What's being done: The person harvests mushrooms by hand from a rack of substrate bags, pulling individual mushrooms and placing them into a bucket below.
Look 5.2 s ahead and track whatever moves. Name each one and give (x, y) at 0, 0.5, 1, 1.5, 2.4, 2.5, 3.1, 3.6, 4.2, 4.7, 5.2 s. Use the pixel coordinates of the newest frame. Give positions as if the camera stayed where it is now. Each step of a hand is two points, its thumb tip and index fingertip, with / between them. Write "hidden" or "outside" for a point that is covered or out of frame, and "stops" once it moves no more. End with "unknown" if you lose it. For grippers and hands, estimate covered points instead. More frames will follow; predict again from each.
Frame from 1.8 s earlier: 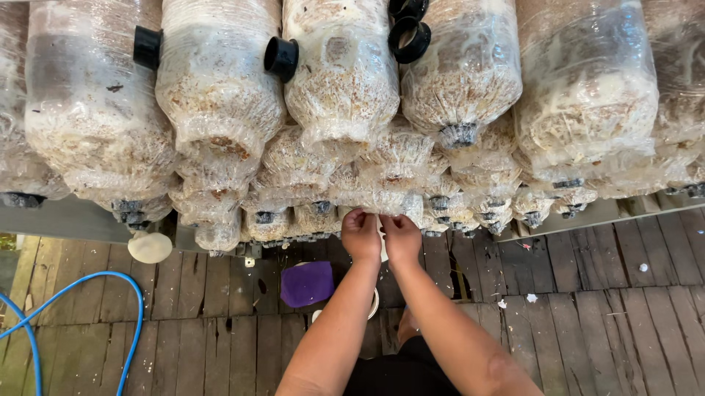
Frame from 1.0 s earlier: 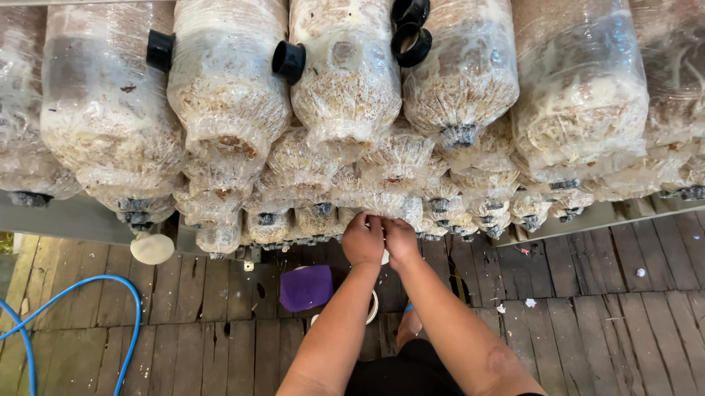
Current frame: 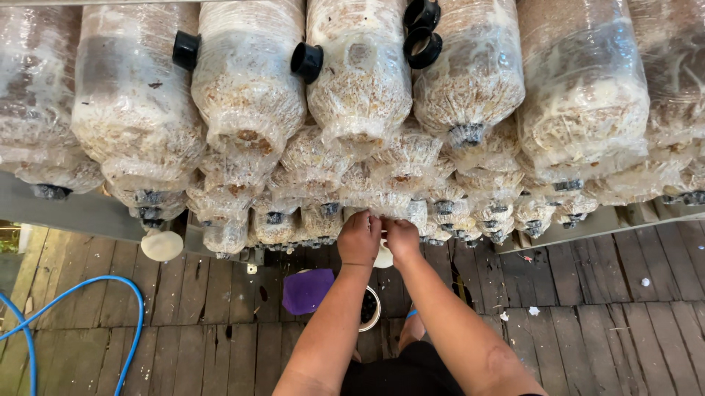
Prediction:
left hand: (370, 217)/(369, 215) (370, 215)/(368, 214) (372, 214)/(370, 210) (373, 215)/(374, 209) (383, 213)/(381, 213) (383, 213)/(381, 214) (375, 223)/(369, 222) (383, 215)/(386, 220) (374, 218)/(373, 227) (313, 225)/(314, 210) (312, 215)/(316, 203)
right hand: (382, 217)/(382, 225) (393, 212)/(392, 213) (393, 214)/(393, 214) (393, 213)/(392, 213) (399, 215)/(405, 214) (401, 214)/(405, 212) (396, 219)/(398, 223) (394, 216)/(391, 219) (401, 217)/(399, 217) (342, 223)/(342, 210) (333, 212)/(337, 206)

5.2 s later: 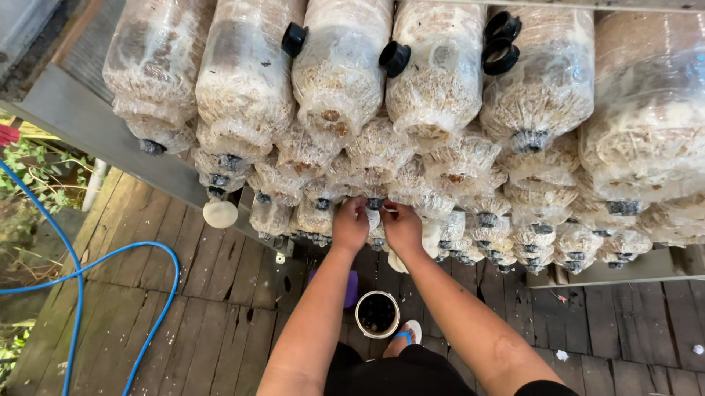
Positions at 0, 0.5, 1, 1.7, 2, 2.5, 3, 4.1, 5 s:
black plastic collar ring: (374, 204) (378, 204) (378, 204) (378, 204) (376, 205) (384, 207) (394, 211) (407, 35) (418, 41)
left hand: (361, 209)/(366, 199) (367, 213)/(373, 205) (364, 214)/(367, 215) (374, 211)/(369, 201) (374, 209)/(369, 202) (376, 221)/(370, 219) (378, 220)/(376, 238) (375, 75)/(374, 61) (365, 233)/(367, 228)
right hand: (382, 209)/(385, 204) (383, 204)/(382, 209) (382, 214)/(379, 215) (379, 205)/(381, 204) (378, 200)/(380, 205) (379, 207)/(381, 219) (394, 232)/(399, 211) (401, 48)/(402, 31) (380, 231)/(385, 225)

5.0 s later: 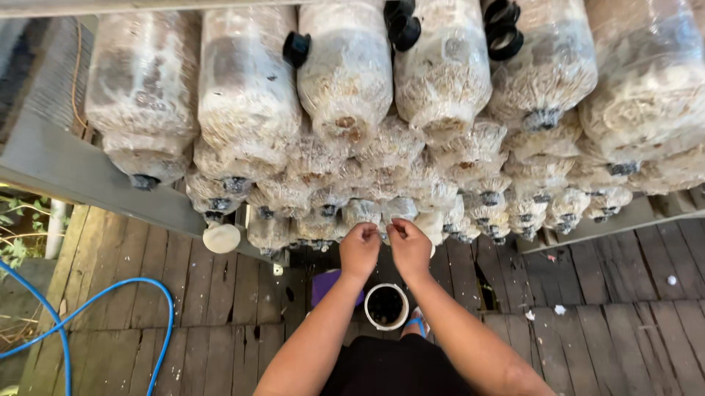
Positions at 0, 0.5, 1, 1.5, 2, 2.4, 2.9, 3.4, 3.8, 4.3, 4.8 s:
left hand: (375, 233)/(375, 227) (369, 204)/(368, 205) (376, 206)/(376, 198) (374, 207)/(374, 201) (377, 206)/(375, 205) (375, 206)/(375, 201) (375, 208)/(370, 205) (369, 210)/(374, 222) (377, 212)/(380, 215) (385, 206)/(384, 213) (387, 211)/(389, 214)
right hand: (390, 228)/(393, 221) (384, 204)/(387, 197) (386, 203)/(385, 198) (390, 204)/(385, 200) (388, 208)/(384, 202) (385, 207)/(384, 201) (391, 209)/(396, 204) (394, 210)/(393, 207) (387, 209)/(389, 208) (387, 207)/(394, 205) (392, 204)/(392, 200)

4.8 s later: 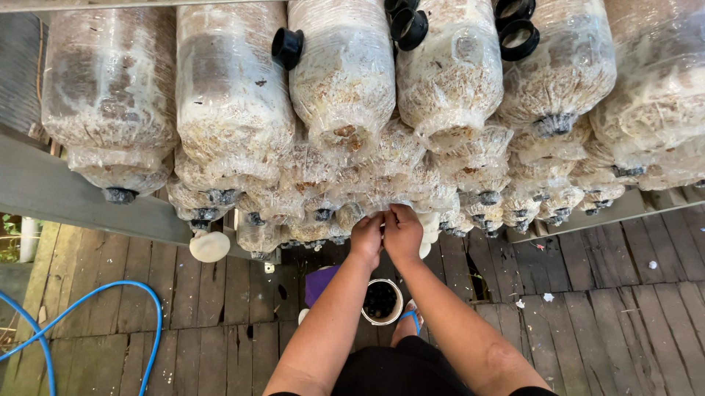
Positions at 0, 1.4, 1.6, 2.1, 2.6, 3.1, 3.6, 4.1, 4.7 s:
left hand: (384, 214)/(386, 217) (373, 207)/(363, 206) (372, 210)/(365, 207) (380, 207)/(387, 203) (386, 199)/(381, 204) (376, 199)/(372, 200) (371, 198)/(366, 202) (367, 205)/(367, 200) (365, 210)/(362, 208)

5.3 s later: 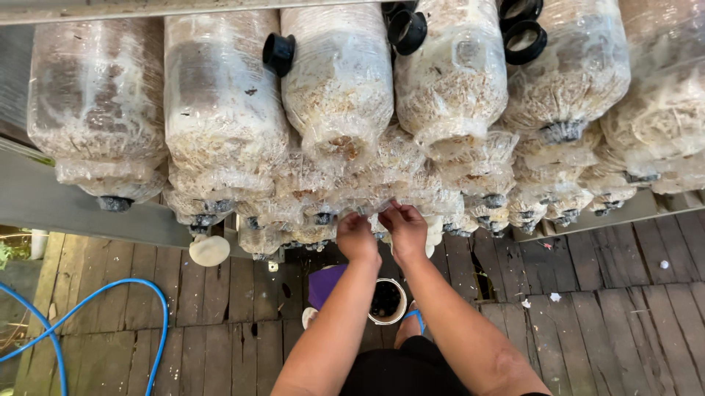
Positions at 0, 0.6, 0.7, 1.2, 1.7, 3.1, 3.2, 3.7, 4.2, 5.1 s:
left hand: (364, 215)/(360, 214) (369, 209)/(370, 209) (369, 209)/(369, 209) (365, 206)/(366, 206) (370, 203)/(373, 210) (372, 210)/(368, 207) (372, 210)/(369, 207) (381, 212)/(379, 204) (380, 211)/(381, 200) (375, 214)/(379, 202)

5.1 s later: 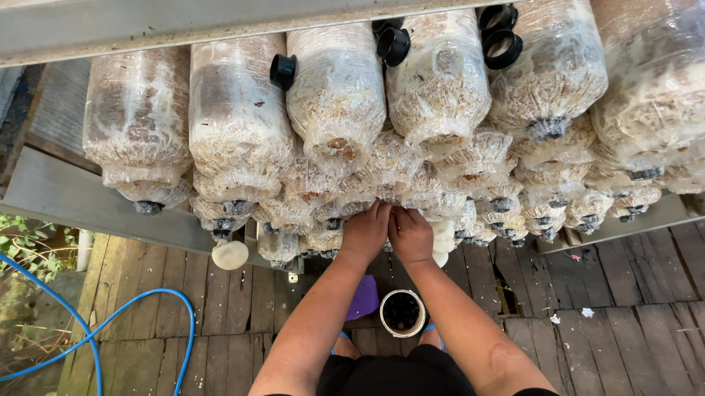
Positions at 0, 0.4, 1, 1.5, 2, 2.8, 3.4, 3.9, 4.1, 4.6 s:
left hand: (382, 218)/(386, 207) (387, 219)/(387, 209) (385, 215)/(382, 210) (377, 214)/(374, 208) (376, 216)/(373, 210) (380, 221)/(370, 218) (386, 218)/(387, 215) (386, 217)/(384, 220) (386, 217)/(385, 218) (386, 215)/(381, 213)
right hand: (390, 212)/(393, 208) (396, 215)/(396, 208) (397, 216)/(396, 212) (392, 225)/(394, 227) (382, 221)/(378, 223) (390, 216)/(392, 215) stops

